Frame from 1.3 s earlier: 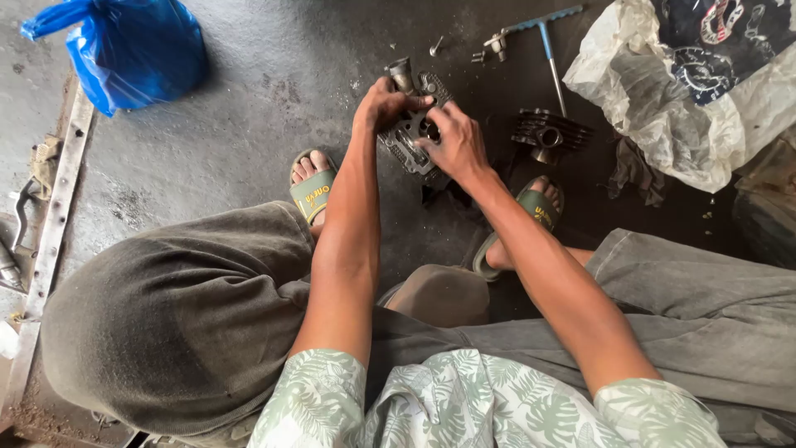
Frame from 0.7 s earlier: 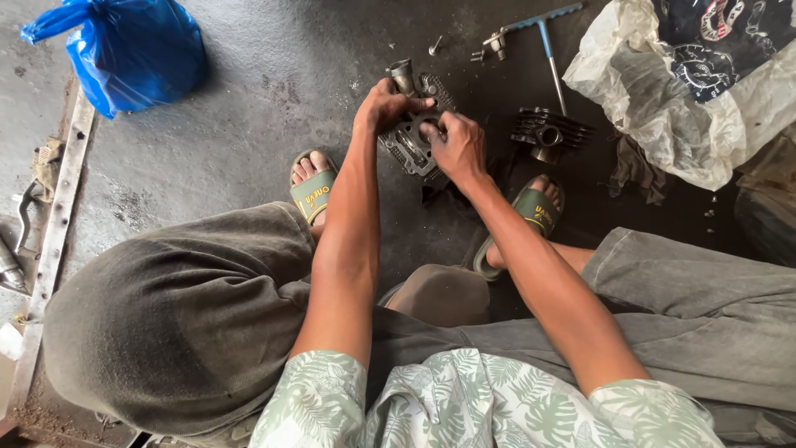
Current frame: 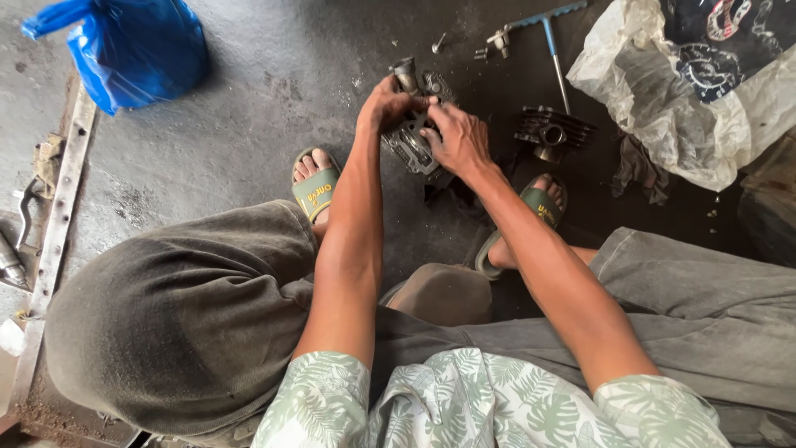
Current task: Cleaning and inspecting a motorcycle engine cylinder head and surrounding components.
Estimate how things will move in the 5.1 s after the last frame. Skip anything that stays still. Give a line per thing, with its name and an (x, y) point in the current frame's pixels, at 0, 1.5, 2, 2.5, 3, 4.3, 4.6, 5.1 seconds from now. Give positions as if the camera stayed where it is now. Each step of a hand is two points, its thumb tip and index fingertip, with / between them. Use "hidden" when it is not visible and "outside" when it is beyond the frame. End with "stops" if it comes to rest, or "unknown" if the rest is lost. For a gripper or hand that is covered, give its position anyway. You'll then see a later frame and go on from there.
right hand: (424, 132)/(435, 121) (436, 140)/(432, 146) (448, 120)/(443, 118) (432, 129)/(426, 125) (442, 131)/(441, 126) (429, 137)/(434, 130) (428, 128)/(439, 125) (420, 131)/(433, 119)

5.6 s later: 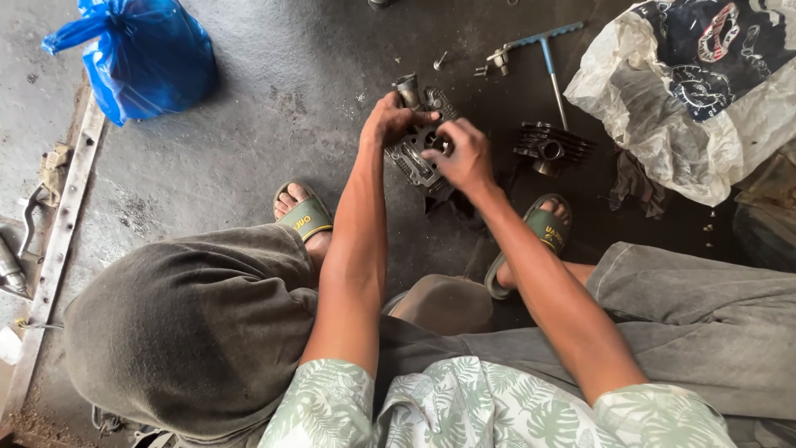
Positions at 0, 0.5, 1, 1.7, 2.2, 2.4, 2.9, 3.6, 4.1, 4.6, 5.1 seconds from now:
small engine valve: hidden hidden hidden (434, 168) (433, 145) (437, 140) (437, 137) (438, 139) stops
right hand: (421, 152)/(441, 138) (419, 148)/(436, 137) (420, 153)/(425, 147) (443, 173)/(435, 169) (442, 150)/(430, 152) (447, 141)/(433, 145) (443, 137)/(429, 135) (440, 140)/(434, 135) (437, 139)/(432, 134) (436, 139)/(430, 135) (431, 156)/(436, 134)

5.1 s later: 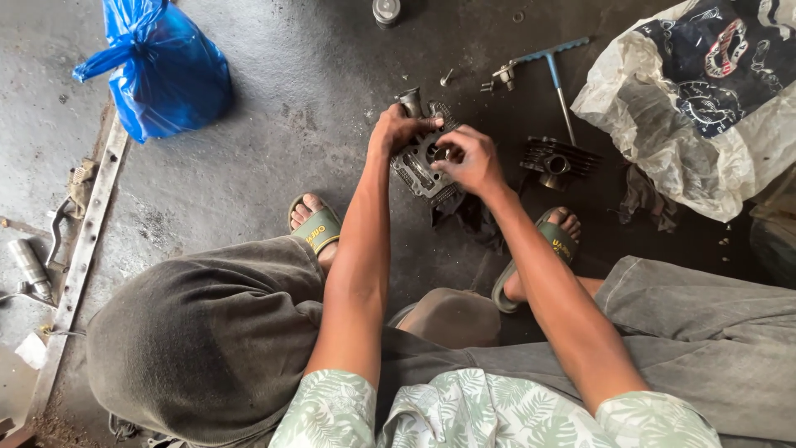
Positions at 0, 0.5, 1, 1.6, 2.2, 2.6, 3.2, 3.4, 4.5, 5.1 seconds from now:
small engine valve: (443, 153) (446, 153) hidden hidden hidden hidden hidden hidden hidden (486, 109)
left hand: (440, 124)/(413, 120) (440, 124)/(410, 115) (444, 125)/(411, 112) (446, 128)/(414, 113) (446, 129)/(414, 115) (445, 126)/(413, 115) (447, 130)/(413, 111) (446, 129)/(412, 111) (424, 111)/(406, 109) (424, 113)/(408, 115)
right hand: (433, 166)/(438, 144) (426, 153)/(440, 140) (431, 158)/(438, 145) (434, 156)/(448, 153) (423, 160)/(441, 149) (424, 158)/(436, 150) (430, 159)/(438, 158) (428, 155)/(437, 154) (477, 170)/(474, 167) (474, 116)/(473, 109)

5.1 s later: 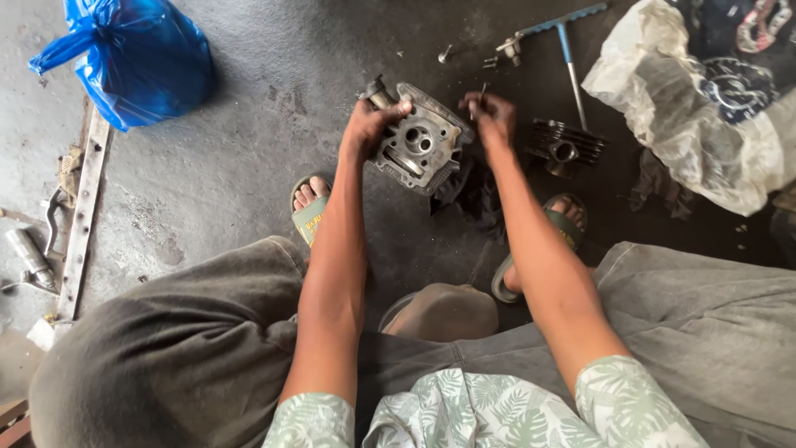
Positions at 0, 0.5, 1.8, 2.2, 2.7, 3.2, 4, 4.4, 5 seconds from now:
metal engine cylinder head: (417, 139) (424, 140) (426, 147) (419, 156) (417, 156) (418, 154) (423, 153) stops
small engine valve: (480, 96) (463, 56) (434, 66) stops
black cleaning rag: (470, 192) (470, 192) (474, 193) (446, 176) (440, 173) (437, 178) (466, 198) (464, 195) (460, 161)
left hand: (411, 105)/(395, 107) (418, 106)/(401, 106) (435, 121)/(397, 103) (434, 125)/(399, 109) (433, 125)/(399, 114) (432, 124)/(401, 112) (435, 120)/(398, 103) (432, 117)/(398, 105) (438, 116)/(399, 99)
right hand: (468, 104)/(466, 96) (457, 58)/(458, 50) (467, 142)/(478, 137) (429, 149)/(425, 135) (432, 150)/(429, 139) (427, 156)/(429, 144) (462, 155)/(430, 140) (445, 171)/(427, 140) (418, 171)/(433, 135)

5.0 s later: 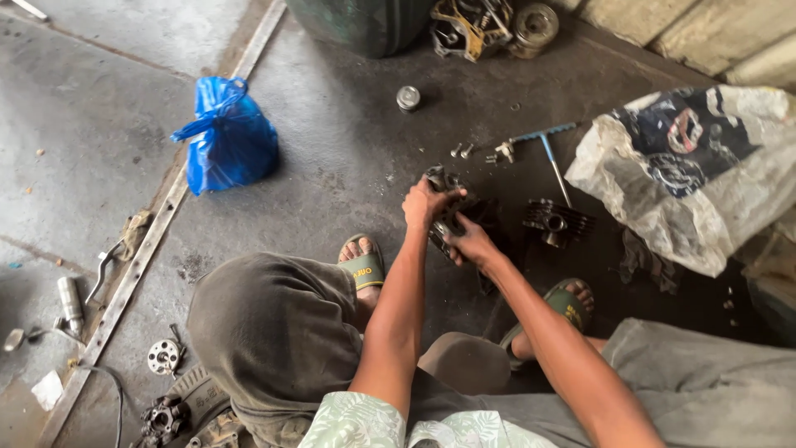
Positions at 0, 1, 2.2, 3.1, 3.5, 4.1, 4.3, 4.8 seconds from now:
black cleaning rag: (483, 230) (481, 248) (494, 210) (551, 198) (480, 216) (476, 243) (472, 242) (469, 206)
right hand: (445, 239)/(458, 212) (459, 227)/(461, 216) (543, 189)/(533, 180) (573, 192)/(577, 185) (467, 246)/(463, 234) (464, 236)/(452, 234) (461, 234)/(454, 232) (476, 191)/(471, 192)

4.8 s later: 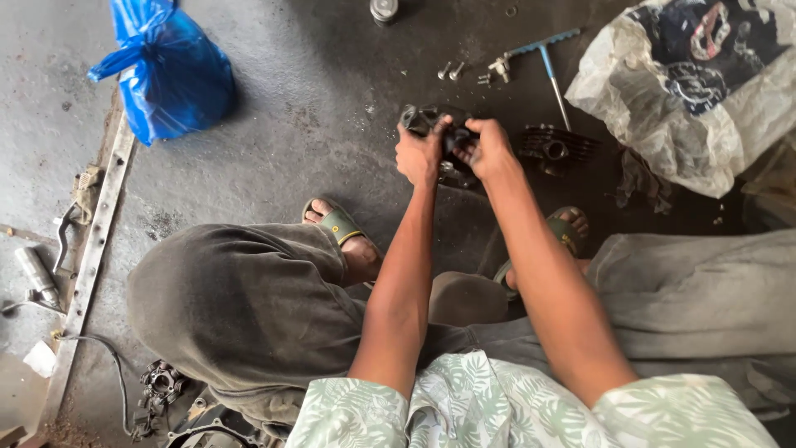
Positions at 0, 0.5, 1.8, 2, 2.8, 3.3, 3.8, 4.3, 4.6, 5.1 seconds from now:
metal engine cylinder head: (448, 147) (440, 145) (441, 155) (441, 155) (440, 152) (432, 152) (429, 149) (436, 151) (444, 141) (442, 144)
black cleaning rag: (461, 139) (452, 141) (459, 153) (526, 120) (479, 139) (458, 131) (447, 123) (444, 105) (487, 131) (479, 132)
left hand: (452, 117)/(409, 119) (440, 119)/(399, 118) (440, 114)/(409, 108) (436, 115)/(408, 120) (433, 111)/(407, 114) (427, 108)/(406, 114) (417, 103)/(404, 109) (421, 102)/(405, 104) (419, 98)/(401, 102) (426, 101)/(408, 106)
right hand: (470, 122)/(463, 123) (455, 119)/(461, 123) (463, 151)/(463, 125) (571, 110)/(567, 98) (462, 150)/(473, 140) (449, 128)/(452, 131) (423, 165)/(433, 150) (434, 121)/(449, 88) (505, 90)/(514, 100) (453, 138)/(483, 113)

